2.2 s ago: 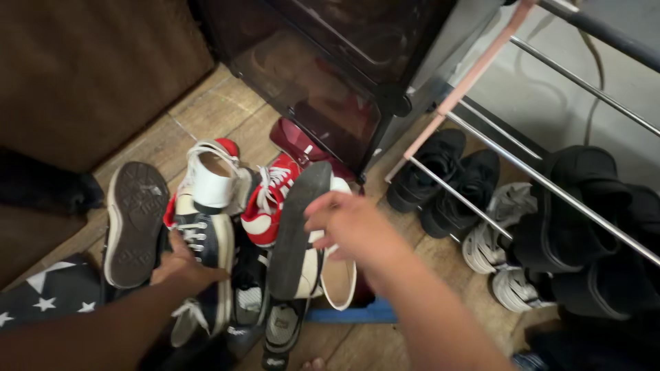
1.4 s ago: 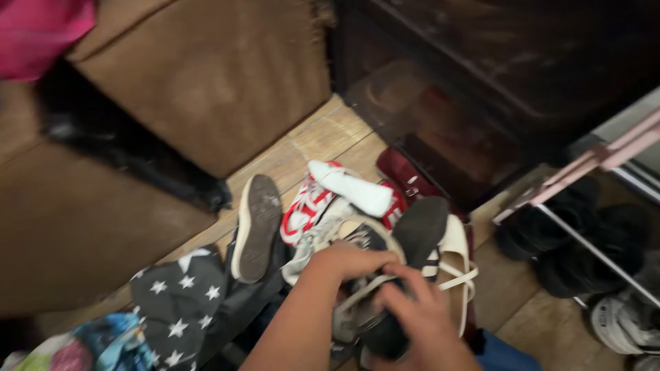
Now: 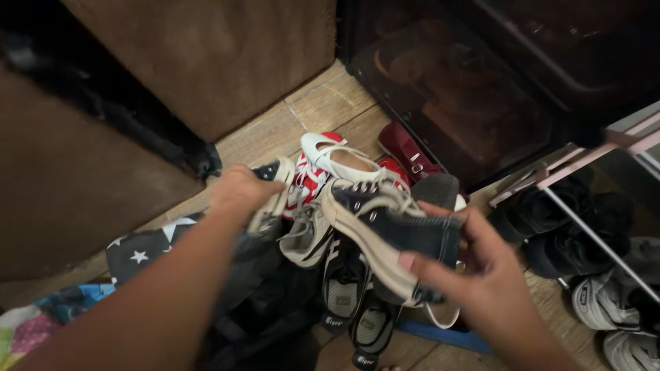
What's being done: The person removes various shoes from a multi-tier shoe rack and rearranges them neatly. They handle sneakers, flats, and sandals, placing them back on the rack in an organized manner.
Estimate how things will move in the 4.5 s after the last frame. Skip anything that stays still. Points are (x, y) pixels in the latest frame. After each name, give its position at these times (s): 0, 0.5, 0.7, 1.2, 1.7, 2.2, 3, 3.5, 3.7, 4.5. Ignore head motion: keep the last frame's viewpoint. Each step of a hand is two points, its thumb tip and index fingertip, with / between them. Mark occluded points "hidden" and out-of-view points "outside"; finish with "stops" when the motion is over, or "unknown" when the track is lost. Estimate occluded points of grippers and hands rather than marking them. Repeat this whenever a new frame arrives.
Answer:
black canvas sneaker with cream toe cap: (392, 237) (482, 239) (585, 328) (620, 334) (623, 257) (612, 236) (609, 233) (614, 233) (610, 237) (613, 244)
black canvas sneaker with cream toe cap: (268, 196) (383, 249) (480, 251) (576, 254) (569, 210) (562, 197) (563, 196) (574, 197) (568, 205) (568, 205)
white sneaker with black stripes: (435, 193) (435, 193) (435, 193) (435, 193) (435, 193) (435, 193) (435, 193) (435, 193) (435, 193) (425, 250)
left hand: (286, 187)/(255, 187) (425, 258)/(418, 231) (518, 336)/(513, 288) (587, 316)/(590, 317) (565, 257)/(570, 260) (545, 233)/(553, 236) (533, 243)/(573, 224) (537, 255)/(566, 234) (485, 260)/(512, 241) (403, 271)/(393, 282)
right hand: (407, 261)/(421, 223) (532, 315)/(535, 258) outside/(606, 334) outside (582, 316)/(613, 283) (559, 284)/(583, 259) (543, 271)/(573, 253) (551, 276)/(588, 259) (561, 276)/(601, 258) (419, 301)/(410, 279)

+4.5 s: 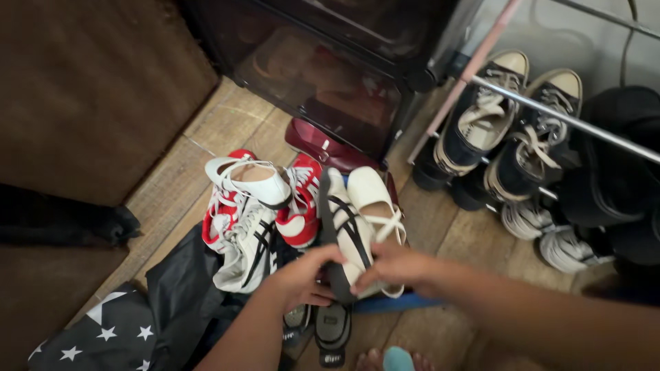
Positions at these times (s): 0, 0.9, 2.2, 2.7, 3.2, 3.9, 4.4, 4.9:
white sneaker with black stripes: (343, 235) (451, 289) hidden outside outside outside outside outside
white sneaker with black stripes: (247, 247) (259, 242) outside outside outside outside outside outside
left hand: (341, 260)/(345, 269) (275, 246)/(271, 216) outside outside outside outside (357, 269)/(328, 254) (290, 243)/(272, 211)
right hand: (354, 292)/(345, 268) (479, 347)/(450, 314) outside outside outside outside (396, 237)/(394, 216) (311, 305)/(310, 280)

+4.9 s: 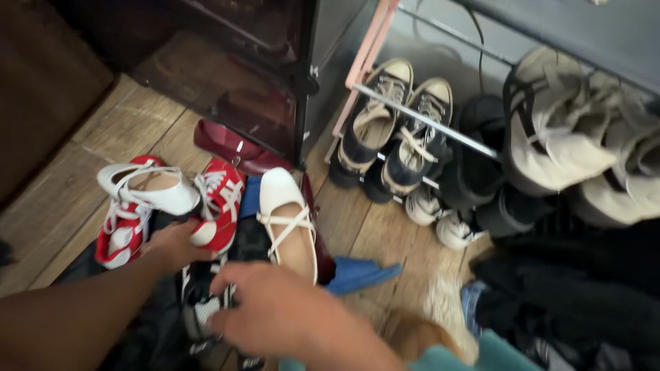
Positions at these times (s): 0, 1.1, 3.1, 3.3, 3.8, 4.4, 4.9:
red sneaker with white stripes: (218, 206) (206, 206) hidden outside outside outside outside
red sneaker with white stripes: (125, 222) (139, 230) hidden hidden hidden hidden outside
left hand: (219, 256)/(198, 224) (203, 248)/(193, 217) unknown
right hand: (217, 327)/(221, 299) (216, 304)/(203, 266) outside outside outside outside (440, 115)/(420, 104)

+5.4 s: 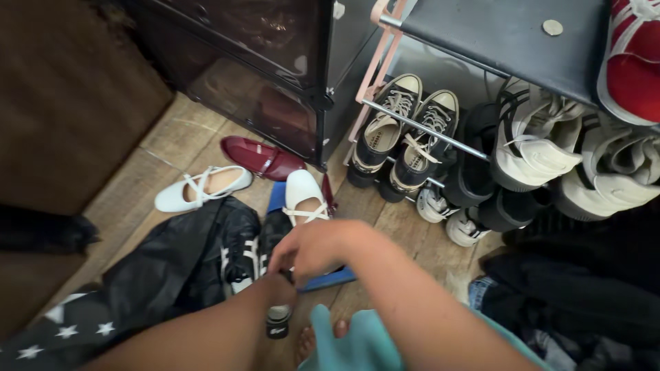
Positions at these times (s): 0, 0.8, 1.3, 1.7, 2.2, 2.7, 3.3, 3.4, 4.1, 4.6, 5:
black Tiger sneaker: (240, 258) (237, 250) (223, 262) (198, 267) (167, 265) (159, 250) (344, 144) (360, 135) (407, 75) stops
black Tiger sneaker: (276, 278) (263, 259) (235, 254) (215, 251) (174, 276) (183, 329) (434, 165) (454, 142) (463, 101) stops
left hand: (296, 306)/(296, 298) (259, 313)/(259, 298) (240, 284)/(248, 262) (228, 274)/(231, 242) (183, 311)/(159, 266) (205, 294)/(185, 256) (317, 235)/(325, 168) (334, 215)/(335, 163) (403, 142)/(420, 114) (404, 115)/(427, 91) (407, 121)/(427, 80)
right hand: (300, 284)/(272, 274) (286, 307)/(263, 282) (287, 295)/(270, 250) (259, 288)/(261, 240) (267, 304)/(252, 271) (290, 304)/(255, 273) (447, 252)/(438, 213) (463, 228)/(458, 190) (440, 147)/(453, 119) (441, 147)/(454, 125) (439, 144)/(452, 133)

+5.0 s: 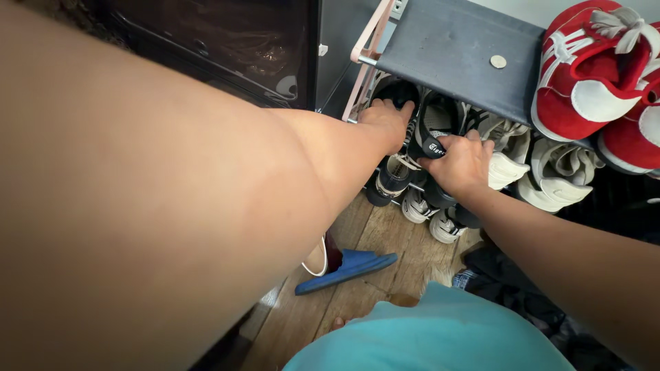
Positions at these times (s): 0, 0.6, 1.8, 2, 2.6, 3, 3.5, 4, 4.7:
white cross-strap flat: (316, 258) (316, 258) (269, 227) (217, 238) (218, 265) (218, 265) (212, 258) (218, 260) (227, 155)
white cross-strap flat: (196, 213) (196, 213) (196, 213) (196, 213) (188, 209) (209, 187) (245, 244) (247, 232) (394, 142)
left hand: (391, 143)/(406, 107) (338, 220)/(348, 161) (286, 268)/(288, 260) (250, 256)/(250, 257) (242, 187)/(236, 184) (239, 203)/(225, 198) (262, 294)/(257, 290) (268, 261)/(257, 262) (321, 262)/(373, 143)
right hand: (420, 163)/(431, 153) (398, 169)/(420, 128) (321, 279)/(305, 265) (312, 278)/(297, 265) (294, 272)/(289, 259) (287, 269)/(288, 255) (286, 265)/(283, 252) (289, 269)/(261, 232) (420, 267)/(394, 202)

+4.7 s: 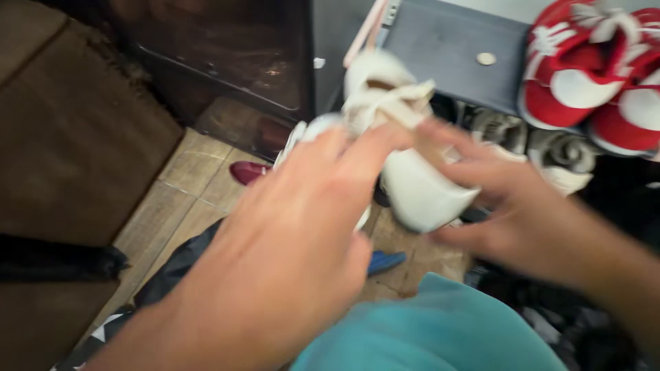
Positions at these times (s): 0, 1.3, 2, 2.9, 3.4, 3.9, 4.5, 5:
white cross-strap flat: (315, 144) (462, 18) (445, 18) (445, 18) (456, 20) (448, 34) (448, 34) hidden
white cross-strap flat: (404, 139) (511, 38) (504, 35) (504, 35) (502, 39) (495, 29) (518, 62) (518, 62)
burgundy buckle loafer: (251, 172) (251, 172) (251, 172) (251, 172) (251, 172) (251, 172) (251, 172) (264, 174)
pink-framed multi-tier shoe rack: (474, 113) (474, 113) (466, 129) stops
left hand: (349, 233)/(389, 139) (447, 84)/(468, 54) (368, 20)/(376, 36) (376, 43)/(383, 42) (444, 24)/(433, 5) (407, 42)/(400, 21) (285, 209)/(283, 208) (301, 182)/(284, 181)
right hand: (429, 243)/(405, 190) (486, 90)/(509, 80) outside outside/(647, 85) (518, 61)/(546, 24) (475, 37)/(492, 16) (337, 257)/(333, 246) (324, 287)/(324, 270)

